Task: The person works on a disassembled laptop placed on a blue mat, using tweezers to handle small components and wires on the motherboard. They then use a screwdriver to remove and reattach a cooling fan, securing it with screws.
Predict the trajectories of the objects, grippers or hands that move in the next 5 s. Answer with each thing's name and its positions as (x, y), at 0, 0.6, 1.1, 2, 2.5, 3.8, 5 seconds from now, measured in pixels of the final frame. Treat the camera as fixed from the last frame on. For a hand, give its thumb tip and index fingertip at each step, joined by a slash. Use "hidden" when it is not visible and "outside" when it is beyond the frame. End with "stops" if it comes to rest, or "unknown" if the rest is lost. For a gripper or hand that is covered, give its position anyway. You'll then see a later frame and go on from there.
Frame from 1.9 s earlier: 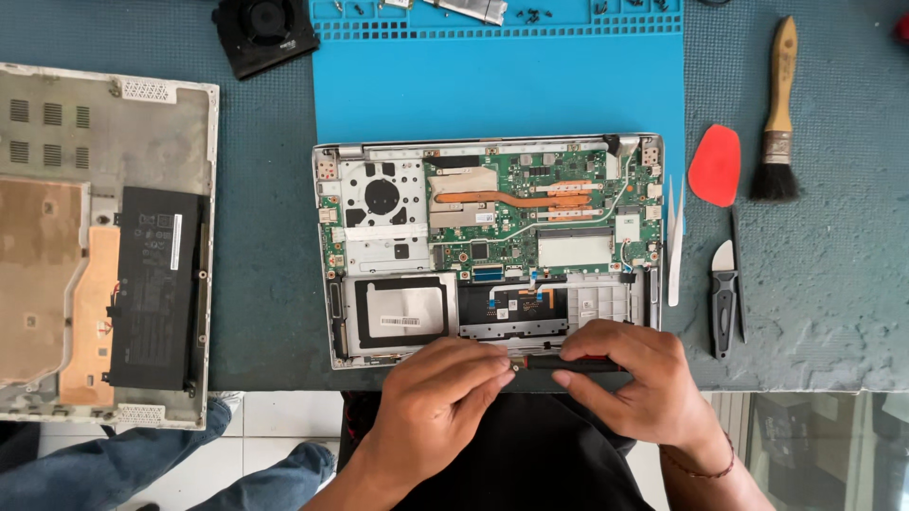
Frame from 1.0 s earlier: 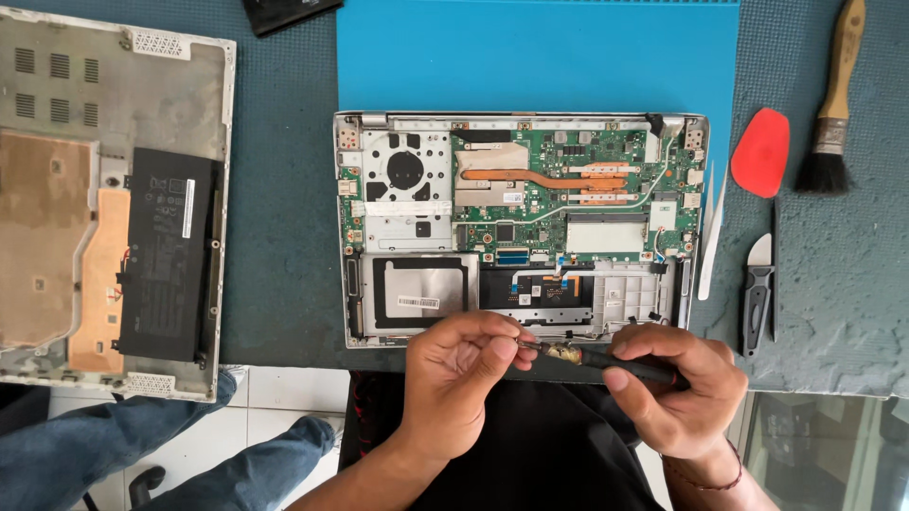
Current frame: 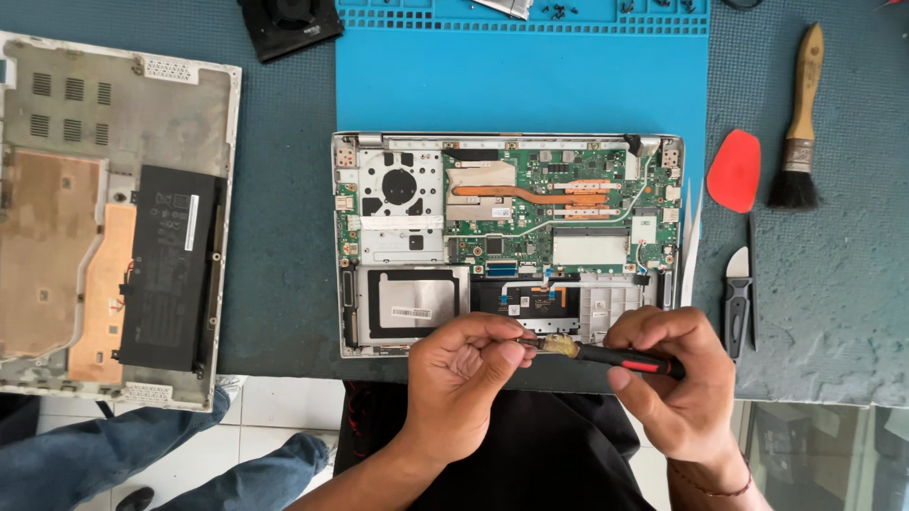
black and red screwdriver with taped neck: (596, 353) (583, 319) (583, 318) (575, 314) (568, 308) (516, 313) outside
black laptop cooling fan: (290, 18) (290, 18) (290, 18) (290, 18) (290, 18) (290, 18) (270, 0)
left hand: (518, 350)/(518, 335) (495, 325)/(493, 311) (500, 318)/(498, 306) (498, 319)/(499, 302) (488, 318)/(497, 303) (445, 318)/(457, 303) (246, 68)/(231, 37)
right hand: (619, 371)/(645, 349) (607, 331)/(620, 303) (611, 315)/(607, 312) (597, 320)/(604, 304) (584, 323)/(602, 304) (524, 327)/(515, 299) (307, 65)/outside

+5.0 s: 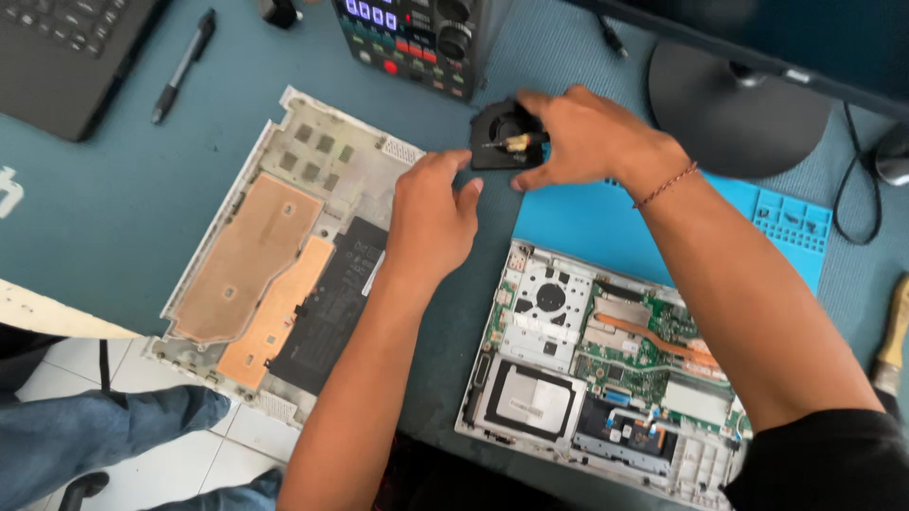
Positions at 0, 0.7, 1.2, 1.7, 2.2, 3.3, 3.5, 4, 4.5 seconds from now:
black and red screwdriver with taped neck: (538, 139) (612, 247) (705, 327) (676, 326) (666, 274) (629, 284) (641, 291) (654, 297) (651, 313)
black laptop cooling fan: (506, 136) (559, 226) (582, 332) (596, 359) (587, 306) (570, 318) (574, 322) (589, 339) (603, 369)
left hand: (477, 180)/(469, 153) (536, 254)/(522, 218) (567, 379)/(576, 377) (578, 400)/(581, 398) (515, 336)/(513, 312) (523, 334)/(520, 305) (537, 340)/(530, 301) (575, 380)/(567, 322) (595, 432)/(578, 354)
right hand: (517, 188)/(519, 97) (568, 273)/(582, 185) (649, 341)/(627, 320) (630, 345)/(622, 330) (630, 296)/(622, 280) (612, 300)/(602, 290) (618, 306)/(609, 295) (623, 313)/(615, 302) (619, 331)/(613, 329)

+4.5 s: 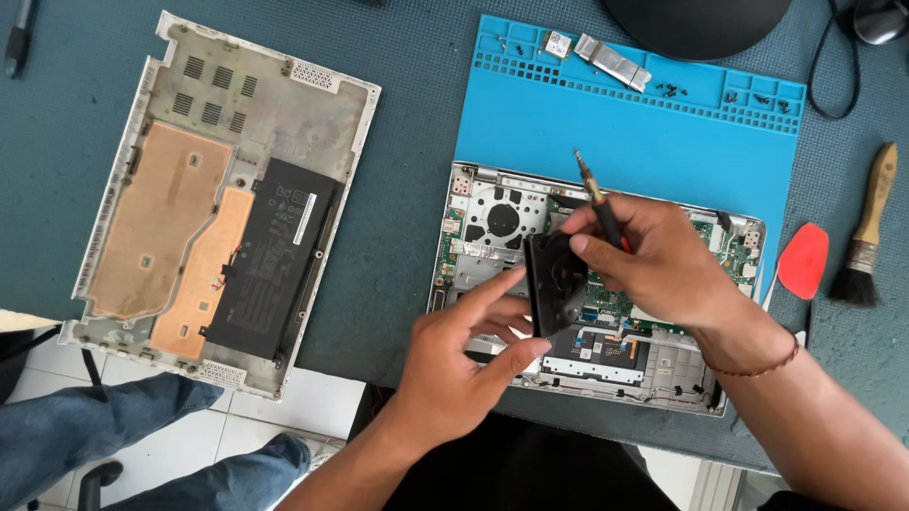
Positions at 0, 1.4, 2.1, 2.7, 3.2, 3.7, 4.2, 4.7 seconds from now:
black and red screwdriver with taped neck: (605, 216) (631, 284) (626, 284) (647, 271) (746, 245) (680, 261) (671, 258) (676, 284)
black laptop cooling fan: (555, 282) (583, 341) (572, 326) (530, 318) (457, 292) (457, 283) (439, 269) (475, 291)
left hand: (541, 346)/(521, 268) (580, 398)/(560, 331) (557, 373)/(554, 322) (515, 370)/(503, 325) (432, 320)/(425, 295) (425, 307)/(433, 287) (405, 295)/(416, 276) (448, 324)/(446, 290)
right hand: (573, 241)/(567, 240) (604, 302)/(597, 293) (596, 300)/(616, 310) (622, 286)/(599, 283) (707, 251)/(710, 260) (645, 267)/(662, 281) (632, 264)/(648, 243) (633, 282)/(656, 287)

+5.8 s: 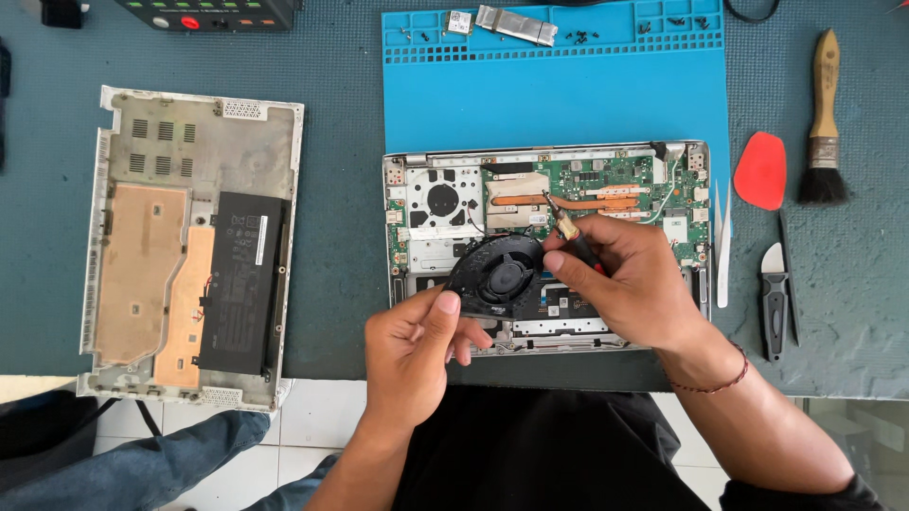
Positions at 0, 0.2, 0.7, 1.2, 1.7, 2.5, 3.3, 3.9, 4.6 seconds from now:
black and red screwdriver with taped neck: (579, 247) (580, 243) (579, 237) (578, 251) (576, 252) (523, 365) (548, 308) (542, 234) (498, 199)
black laptop cooling fan: (497, 277) (499, 276) (505, 273) (500, 287) (500, 275) (460, 293) (460, 283) (442, 238) (443, 206)
left hand: (450, 296)/(475, 340) (453, 297)/(464, 341) (469, 296)/(465, 347) (476, 298)/(475, 277) (467, 286)/(475, 260) (443, 298)/(456, 253) (450, 289)/(460, 245) (428, 247)/(425, 206) (361, 177)/(377, 176)
right hand: (550, 257)/(551, 257) (550, 257)/(552, 257) (548, 255)/(550, 250) (547, 273)/(549, 265) (554, 284)/(550, 267) (491, 339)/(494, 328) (502, 314)/(511, 265) (486, 285)/(529, 240) (467, 252)/(504, 217)

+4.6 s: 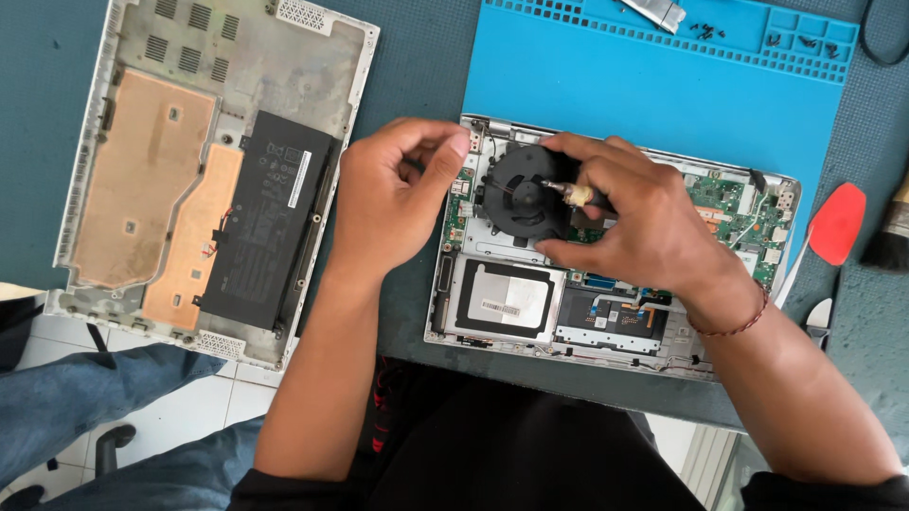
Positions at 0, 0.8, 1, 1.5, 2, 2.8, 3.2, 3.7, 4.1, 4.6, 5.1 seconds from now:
black and red screwdriver with taped neck: (594, 199) (591, 212) (593, 207) (595, 210) (659, 141) (709, 161) (688, 167) (688, 187) (695, 169) (669, 181) (669, 181)
black laptop cooling fan: (527, 192) (522, 199) (526, 195) (526, 186) (519, 183) (525, 196) (526, 197) (527, 197) (505, 202) (563, 225) (557, 222)
left hand: (461, 141)/(470, 142) (469, 174)/(477, 140) (478, 188)/(484, 147) (481, 181)/(469, 134) (473, 174)/(452, 152) (489, 186)/(479, 179) (506, 212)/(491, 186) (519, 249)/(509, 190) (471, 211)/(451, 176) (595, 295)/(607, 303) (526, 233)/(494, 178)
right hand: (538, 247)/(599, 221) (528, 248)/(578, 214) (531, 246)/(575, 207) (525, 239)/(577, 203) (607, 158)/(649, 165) (655, 178)/(700, 188) (636, 185)/(678, 195) (648, 203)/(647, 188) (641, 190)/(665, 197) (608, 219)/(641, 220) (606, 223)/(645, 223)

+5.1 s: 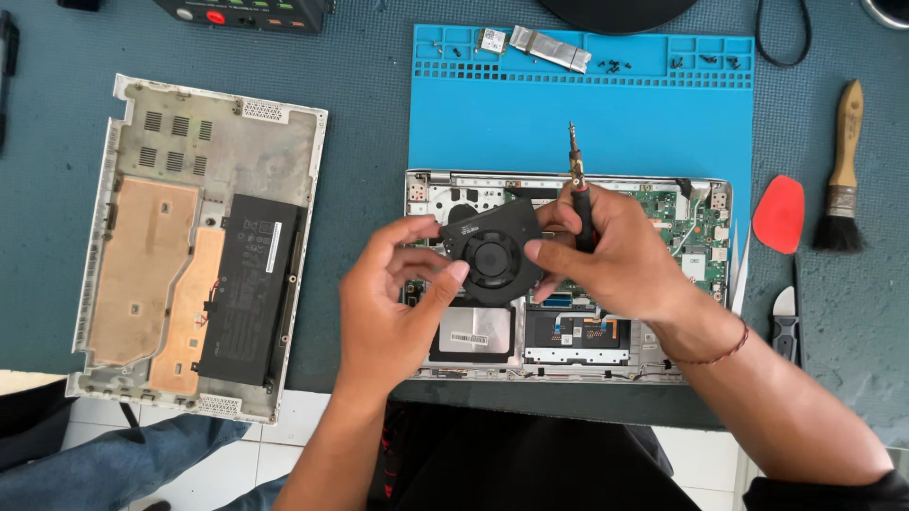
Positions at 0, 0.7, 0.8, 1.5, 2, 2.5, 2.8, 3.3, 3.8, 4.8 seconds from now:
black and red screwdriver with taped neck: (581, 203) (557, 278) (557, 267) (647, 247) (653, 251) (658, 253) (654, 255) (584, 259) (514, 239) (497, 224)
black laptop cooling fan: (494, 253) (476, 279) (468, 254) (477, 244) (474, 244) (464, 237) (464, 237) (464, 237) (459, 240) (460, 232)
left hand: (460, 267)/(427, 223) (475, 242)/(464, 209) (502, 274)/(469, 194) (478, 299)/(493, 202) (485, 294)/(501, 218) (423, 226)/(447, 183) (377, 208)/(412, 186) (382, 272)/(417, 210) (447, 292)/(447, 199) (442, 274)/(429, 196)
right hand: (534, 248)/(568, 242) (506, 296)/(550, 304) (501, 284)/(551, 289) (595, 259)/(639, 275) (602, 266)/(648, 280) (609, 267)/(652, 280) (606, 266)/(646, 282) (533, 288)/(565, 262) (488, 288)/(526, 255) (487, 270)/(499, 229)

